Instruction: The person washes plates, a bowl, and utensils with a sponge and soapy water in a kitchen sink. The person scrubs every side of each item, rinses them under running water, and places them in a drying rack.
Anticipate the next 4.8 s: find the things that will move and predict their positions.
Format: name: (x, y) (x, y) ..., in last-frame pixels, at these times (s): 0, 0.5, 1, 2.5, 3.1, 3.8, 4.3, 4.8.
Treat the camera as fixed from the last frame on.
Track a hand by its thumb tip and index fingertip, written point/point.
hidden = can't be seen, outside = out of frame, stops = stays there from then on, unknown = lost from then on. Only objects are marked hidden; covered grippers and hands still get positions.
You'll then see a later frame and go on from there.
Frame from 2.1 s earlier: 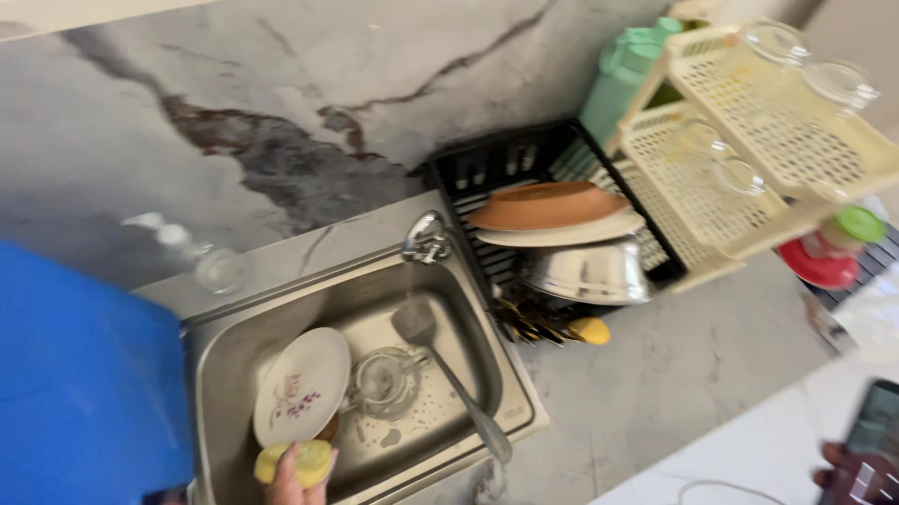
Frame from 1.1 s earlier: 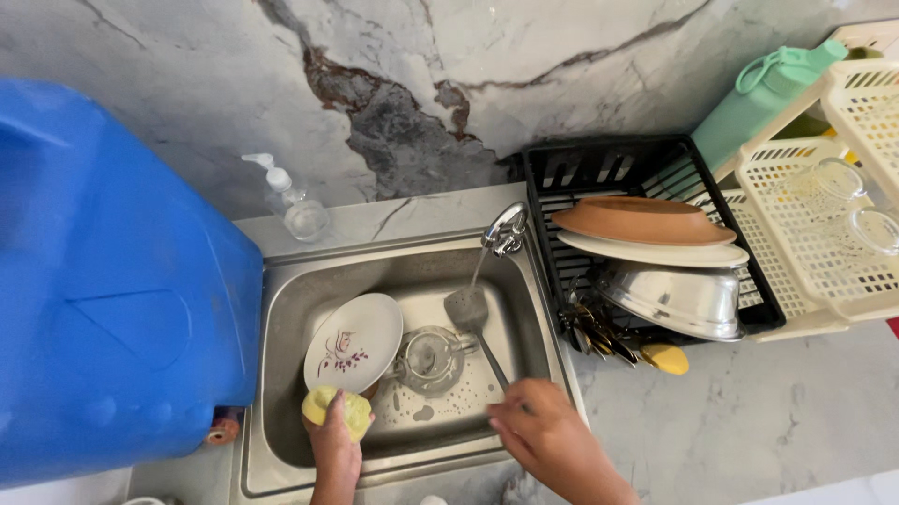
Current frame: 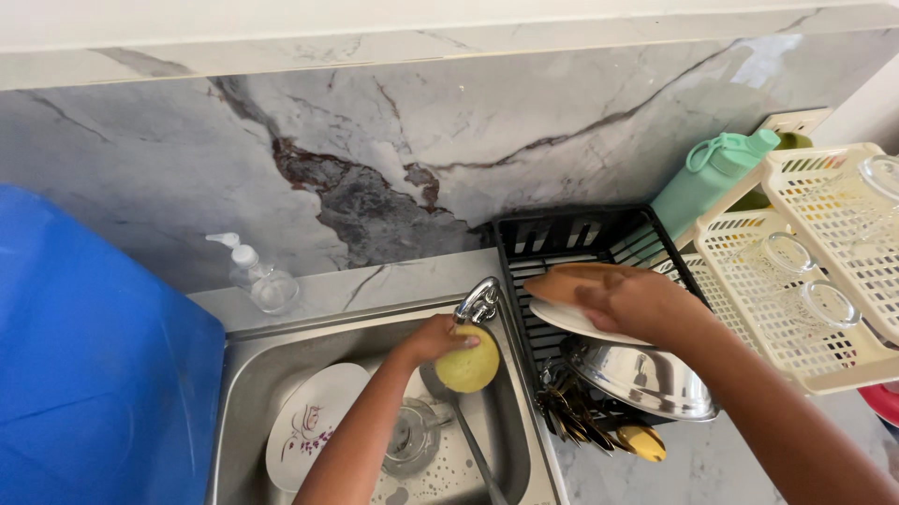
round yellow sponge: (468, 359) (462, 358) (417, 365) (360, 384) (383, 377) (438, 455) (315, 323) (351, 406)
white plate with orange underside: (597, 288) (609, 265) (648, 186) (412, 411) (386, 432) (422, 395) (413, 369) (394, 414)
left hand: (484, 349)/(477, 343) (472, 338)/(469, 337) (413, 362)/(407, 356) (380, 411)/(352, 365) (400, 403)/(372, 352) (443, 479)/(424, 414) (320, 335)/(310, 325) (365, 427)/(354, 399)
right hand: (587, 326)/(592, 303) (612, 281)/(595, 258) (758, 268)/(755, 226) (484, 427)/(460, 412) (469, 445)/(446, 468) (487, 431)/(465, 455) (522, 434)/(454, 410) (486, 421)/(459, 409)

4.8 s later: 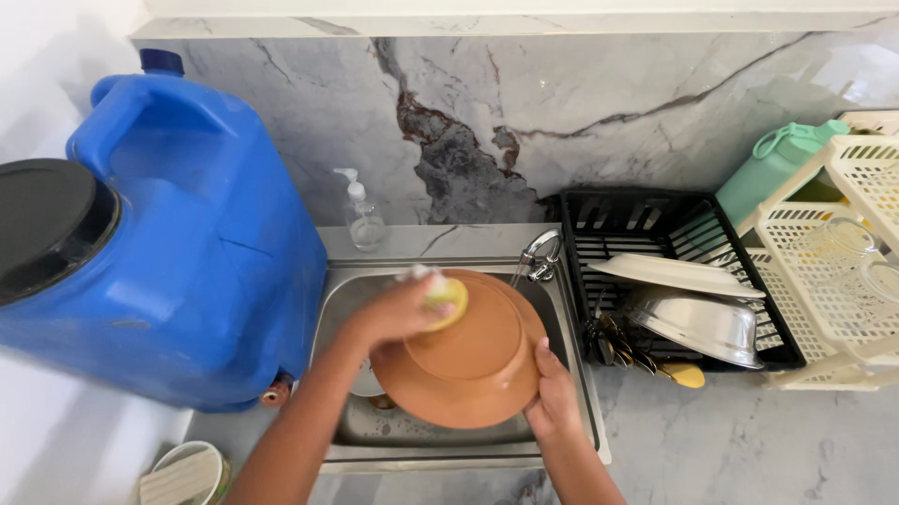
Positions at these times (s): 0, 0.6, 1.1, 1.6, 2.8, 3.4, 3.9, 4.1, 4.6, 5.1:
round yellow sponge: (444, 302) (465, 278) (437, 284) (431, 298) (487, 286) (481, 311) (379, 368) (352, 393) (363, 411) (360, 415)
white plate with orange underside: (461, 348) (487, 358) (492, 328) (463, 348) (456, 356) (453, 357) (443, 360) (425, 368) (427, 315) (393, 340)
left hand: (456, 315)/(444, 301) (463, 274)/(470, 253) (437, 280)/(435, 265) (437, 296)/(428, 274) (467, 308)/(486, 297) (481, 344)/(495, 314) (395, 369)/(378, 361) (366, 385)/(344, 386) (354, 392)/(366, 392) (354, 398)/(348, 404)
right hand: (547, 348)/(523, 341) (531, 367)/(520, 374) (557, 323)/(547, 318) (510, 338)/(495, 334) (524, 354)/(508, 344) (524, 358)/(509, 348) (508, 352)/(487, 344) (487, 348)/(466, 347) (443, 317)/(439, 311) (426, 360)/(401, 368)

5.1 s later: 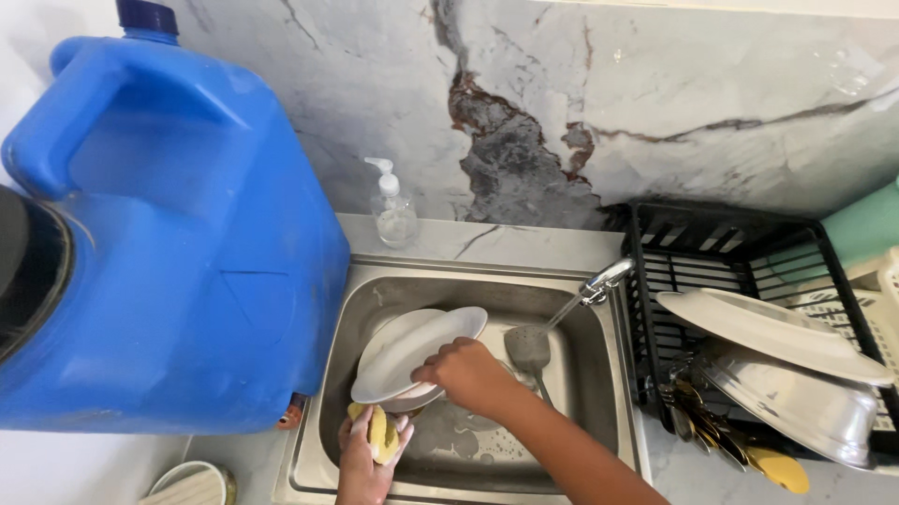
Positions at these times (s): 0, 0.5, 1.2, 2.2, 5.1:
round yellow sponge: (377, 432) (362, 439) (416, 400) (208, 480) hidden
left hand: (371, 414)/(364, 418) (350, 426)/(343, 429) (421, 421)/(421, 371) outside/(204, 477) unknown
right hand: (454, 383)/(426, 390) (431, 398)/(419, 400) (483, 441)/(457, 413) (539, 474)/(533, 456) (574, 298)/(562, 293)

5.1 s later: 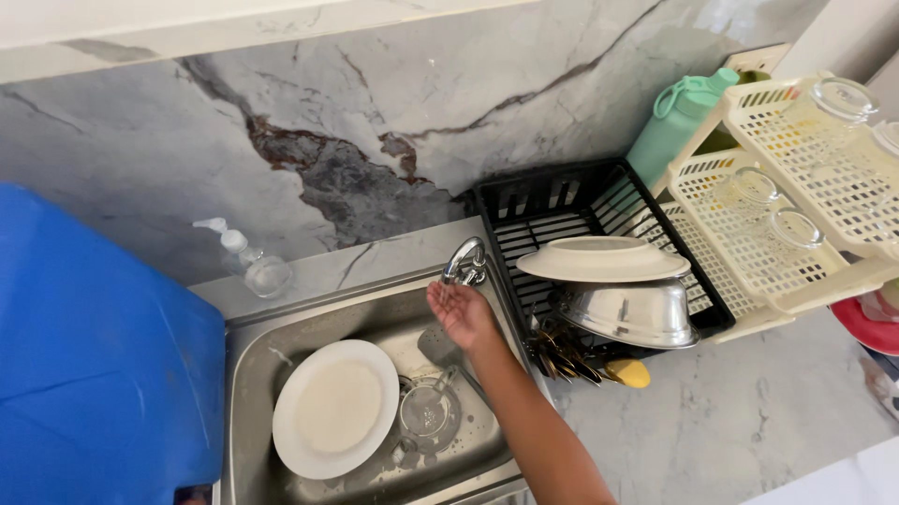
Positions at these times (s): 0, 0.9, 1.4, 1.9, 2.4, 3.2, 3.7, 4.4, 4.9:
round yellow sponge: hidden (442, 326) (468, 335) (469, 315) (470, 319) (367, 401) (318, 448) (355, 427) (368, 441)
white plate with black stripes: (603, 260) (603, 260) (603, 260) (599, 270) (595, 260) (545, 205) (391, 388) (422, 370) (429, 377)
right hand: (458, 294)/(446, 293) (460, 351)/(448, 351) (449, 431)/(440, 407) (577, 310)/(579, 262) (593, 302)/(587, 260) (623, 284)/(624, 242) (457, 362)/(450, 361) (485, 350)/(497, 358) (404, 377)/(430, 327)

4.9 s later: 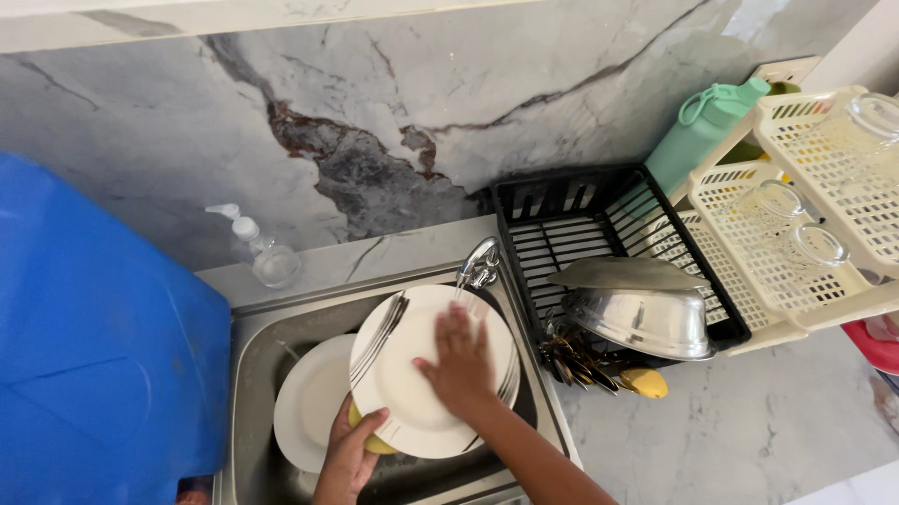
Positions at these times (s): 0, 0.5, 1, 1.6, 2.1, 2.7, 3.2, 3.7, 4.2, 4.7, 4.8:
round yellow sponge: (371, 432) (369, 431) (353, 430) (337, 418) (424, 385) (458, 353) (430, 350) (385, 327) (366, 330) (377, 352) (381, 335)
white plate with black stripes: (434, 370) (429, 372) (409, 367) (390, 376) (421, 364) (425, 366) (409, 374) (395, 397) (417, 377) (434, 380) (410, 390)
left hand: (388, 419)/(376, 387) (388, 423)/(374, 395) (369, 419)/(355, 395) (352, 402)/(352, 385) (434, 401)/(420, 392) (460, 380)/(461, 367) (437, 363)/(441, 361) (403, 351)/(380, 317) (385, 348)/(367, 312) (401, 382)/(390, 344) (411, 365)/(392, 328)
right hand: (411, 369)/(439, 321) (389, 364)/(398, 323) (402, 373)/(399, 334) (439, 369)/(431, 358) (467, 365)/(455, 356) (482, 378)/(461, 386) (467, 388)/(450, 384) (461, 400)/(446, 407) (477, 392)/(459, 399) (496, 396)/(483, 417) (476, 401)/(466, 418)

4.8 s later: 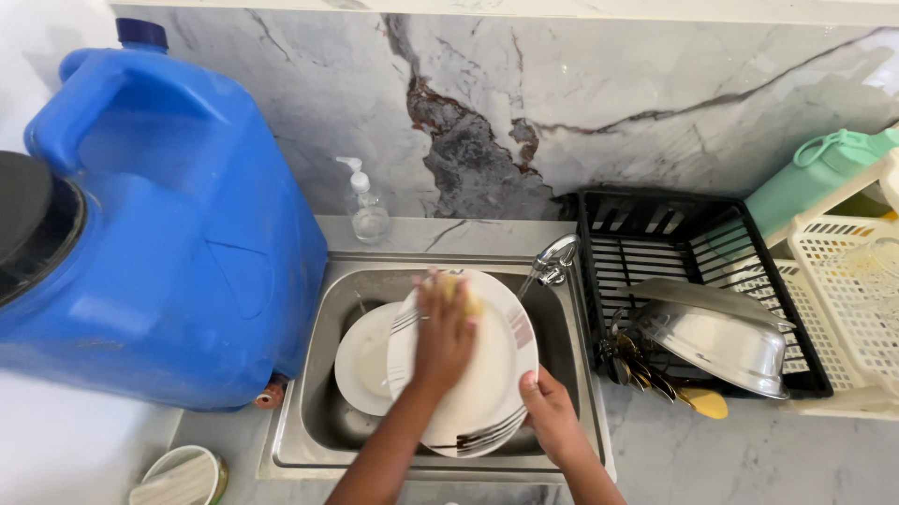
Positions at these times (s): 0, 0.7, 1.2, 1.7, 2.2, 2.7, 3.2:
round yellow sponge: (457, 297) (419, 261) (440, 265) (528, 276) (498, 327) (494, 309) (484, 349)
white plate with black stripes: (464, 362) (484, 328) (463, 356) (446, 362) (456, 357) (467, 356) (476, 323)
left hand: (478, 331)/(468, 293) (440, 267)/(421, 276) (443, 291)/(474, 261) (487, 306)/(533, 292) (502, 357)/(517, 317) (491, 331)/(496, 289) (489, 364)/(489, 325)
right hand: (530, 379)/(514, 395) (584, 374)/(514, 365) (527, 382)/(513, 364) (493, 389)/(484, 372) (490, 396)/(485, 381) (505, 400)/(498, 378) (512, 363)/(509, 340)

